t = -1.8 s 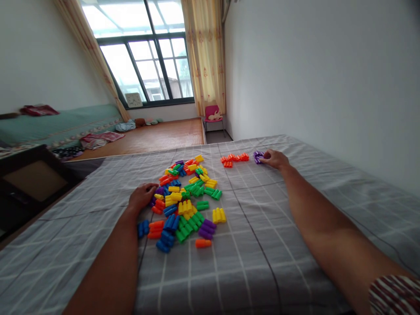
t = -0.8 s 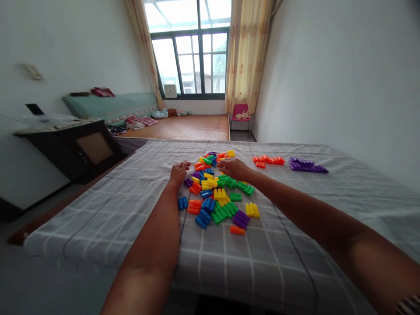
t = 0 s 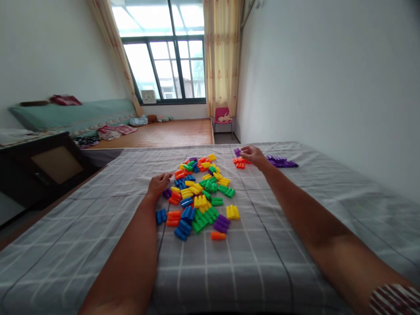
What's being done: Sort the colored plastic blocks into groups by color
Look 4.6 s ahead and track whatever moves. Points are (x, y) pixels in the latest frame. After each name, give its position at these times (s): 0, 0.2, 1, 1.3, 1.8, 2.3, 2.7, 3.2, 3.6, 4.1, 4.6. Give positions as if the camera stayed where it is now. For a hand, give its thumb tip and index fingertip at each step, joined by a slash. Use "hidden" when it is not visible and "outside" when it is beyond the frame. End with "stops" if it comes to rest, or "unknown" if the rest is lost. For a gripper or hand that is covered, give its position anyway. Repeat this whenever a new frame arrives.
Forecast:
purple plastic block: (238, 152) (274, 150) (279, 160) hidden hidden hidden hidden hidden hidden hidden hidden
purple plastic block: (193, 159) (193, 159) (193, 159) (193, 159) (193, 159) (189, 164) (224, 158) (290, 160) (289, 160) (284, 162) (281, 161)
right hand: (240, 154)/(240, 151) (276, 153)/(278, 152) (284, 156)/(284, 160) (269, 151)/(269, 153) (202, 163)/(199, 161) (192, 170)/(191, 167) (221, 163)/(219, 157) (290, 151)/(292, 153) (290, 157)/(290, 156) (285, 162)/(286, 164) (284, 150)/(282, 153)

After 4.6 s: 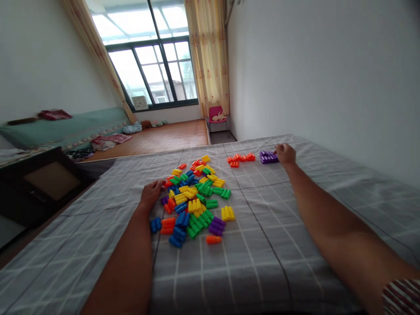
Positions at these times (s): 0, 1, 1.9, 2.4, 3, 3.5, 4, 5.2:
purple plastic block: (165, 200) (167, 201) (284, 155) (282, 156) (287, 158) stops
left hand: (164, 181)/(166, 182) (153, 178)/(159, 180) (159, 181)/(162, 183) (160, 181)/(163, 183) (162, 180)/(165, 183) stops
right hand: (276, 145)/(275, 148) (173, 199)/(165, 203) (287, 155)/(289, 157) (286, 156)/(288, 156) (246, 155)/(244, 155) (229, 197)/(221, 190) (231, 195)/(223, 189) (221, 191)/(216, 180)

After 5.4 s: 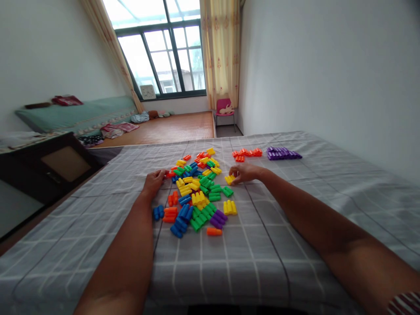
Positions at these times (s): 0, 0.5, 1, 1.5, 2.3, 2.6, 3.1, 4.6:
yellow plastic block: (230, 179) (238, 173) stops
yellow plastic block: (195, 184) (195, 184) (195, 184) (195, 183) (249, 169) (247, 171) stops
yellow plastic block: (198, 198) (198, 198) (198, 198) (198, 198) (198, 198) (198, 198) (197, 198) (249, 169)
right hand: (234, 186)/(231, 177) (240, 178)/(240, 172) (226, 175)/(225, 168) (192, 190)/(193, 184) (251, 167)/(250, 169) (250, 168)/(249, 165) (202, 200)/(197, 192) (242, 170)/(239, 164)

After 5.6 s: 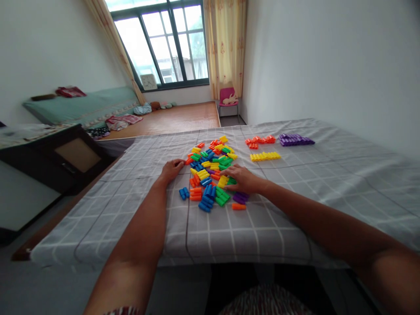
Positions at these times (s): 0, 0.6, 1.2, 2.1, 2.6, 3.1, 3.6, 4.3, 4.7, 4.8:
yellow plastic block: (223, 182) (234, 161) (245, 146) (263, 154) (265, 154) (267, 153) (260, 155) (271, 153) (266, 154) (266, 154)
right hand: (226, 188)/(220, 176) (233, 166)/(232, 163) (247, 151)/(246, 148) (265, 155)/(256, 149) unknown

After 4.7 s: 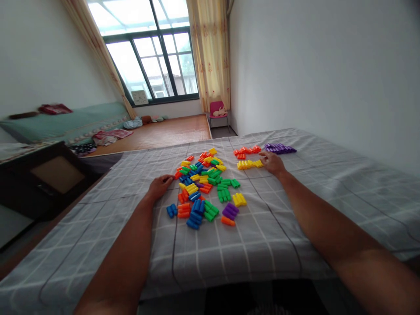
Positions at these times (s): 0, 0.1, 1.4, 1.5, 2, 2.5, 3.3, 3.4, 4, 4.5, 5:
orange plastic block: (206, 188) (206, 188) (215, 178) (213, 177) (222, 158) (250, 155) (248, 156) stops
orange plastic block: hidden hidden hidden hidden hidden (206, 165) (206, 165) (206, 165) (207, 164) (229, 144) (257, 154)
left hand: (174, 179)/(176, 179) (174, 179)/(176, 179) (173, 175)/(176, 174) (177, 172)/(180, 170) (182, 174)/(182, 172) (175, 178)/(175, 176) stops
right hand: (260, 159)/(257, 156) (253, 159)/(249, 157) (212, 179)/(212, 176) (209, 178)/(209, 173) (221, 160)/(222, 157) (251, 153)/(254, 154) (223, 157)/(220, 154) (213, 163)/(207, 158) (206, 165)/(208, 162) (230, 148)/(229, 145) (257, 157)/(255, 153)

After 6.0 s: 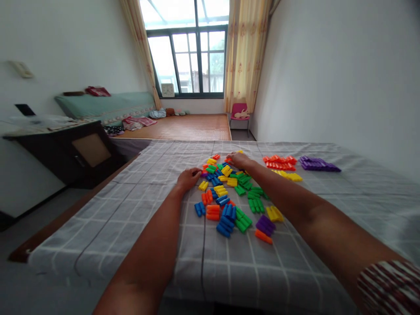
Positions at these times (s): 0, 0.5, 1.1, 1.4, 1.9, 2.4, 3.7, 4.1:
orange plastic block: (234, 157) (236, 155) (299, 165) (299, 166) stops

